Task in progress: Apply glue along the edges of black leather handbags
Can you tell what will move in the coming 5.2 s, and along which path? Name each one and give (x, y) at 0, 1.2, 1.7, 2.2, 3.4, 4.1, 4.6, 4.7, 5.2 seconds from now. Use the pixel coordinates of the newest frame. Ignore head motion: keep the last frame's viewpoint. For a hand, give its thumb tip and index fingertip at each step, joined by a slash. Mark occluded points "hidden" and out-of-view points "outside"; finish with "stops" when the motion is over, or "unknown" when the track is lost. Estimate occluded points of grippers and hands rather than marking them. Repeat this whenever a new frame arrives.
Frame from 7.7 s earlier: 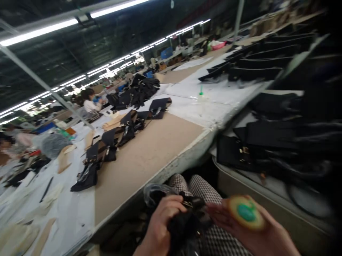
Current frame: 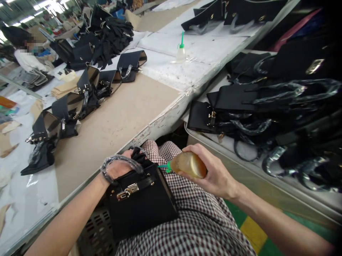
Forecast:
black leather handbag: (142, 201) (143, 202) (142, 204) (143, 205) (144, 214) (142, 222) stops
amber glue bottle with green nozzle: (186, 166) (193, 186) (196, 187) (203, 174) (193, 181) (195, 185) (197, 187) (197, 188) (206, 210)
left hand: (146, 165)/(147, 158) (145, 167)/(145, 162) (143, 170)/(144, 163) (132, 182)/(132, 180) (138, 227)/(137, 235) (136, 248)/outside (139, 241)/(140, 252) stops
right hand: (182, 174)/(184, 152) (189, 195)/(186, 177) (191, 196)/(189, 176) (198, 175)/(199, 162) (187, 187)/(188, 171) (190, 186)/(191, 179) (193, 183)/(195, 181) (193, 184)/(195, 183) (201, 204)/(198, 202)

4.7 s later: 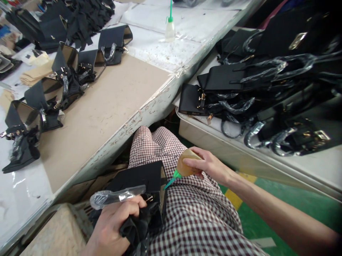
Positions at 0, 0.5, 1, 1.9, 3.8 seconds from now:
black leather handbag: (139, 196) (139, 197) (138, 197) (138, 195) (142, 215)
amber glue bottle with green nozzle: (188, 163) (195, 178) (198, 172) (191, 164) (213, 240)
left hand: (135, 213)/(137, 220) (136, 212)/(137, 219) (135, 211)/(135, 218) (136, 211)/(136, 217) (111, 197)/(124, 191)
right hand: (184, 160)/(186, 160) (191, 174)/(188, 174) (194, 168)/(191, 164) (186, 162)/(187, 157) (207, 208)/(185, 221)

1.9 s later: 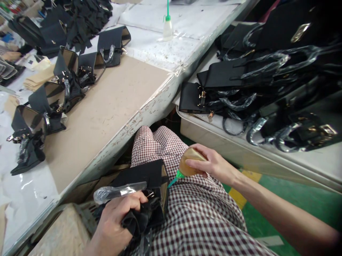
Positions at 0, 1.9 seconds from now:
black leather handbag: (140, 193) (143, 213)
amber glue bottle with green nozzle: (192, 162) (213, 236)
left hand: (138, 209)/(138, 215) (113, 196)/(126, 190)
right hand: (186, 160)/(187, 155) (206, 205)/(185, 218)

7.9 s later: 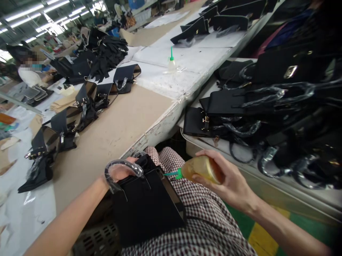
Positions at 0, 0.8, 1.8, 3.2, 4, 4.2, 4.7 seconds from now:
amber glue bottle with green nozzle: (201, 170) (193, 169) (200, 187) (198, 174) (200, 180) (205, 177) (204, 190)
left hand: (142, 173)/(144, 170) (142, 174)/(145, 170) (144, 174)/(147, 171) (131, 216)/(150, 210) (133, 224)/(156, 219) stops
right hand: (194, 175)/(198, 157) (186, 176)/(188, 157) (193, 195)/(191, 178) (193, 177)/(194, 163) (197, 178)/(199, 171) (200, 174)/(202, 171) (201, 186)/(200, 185)

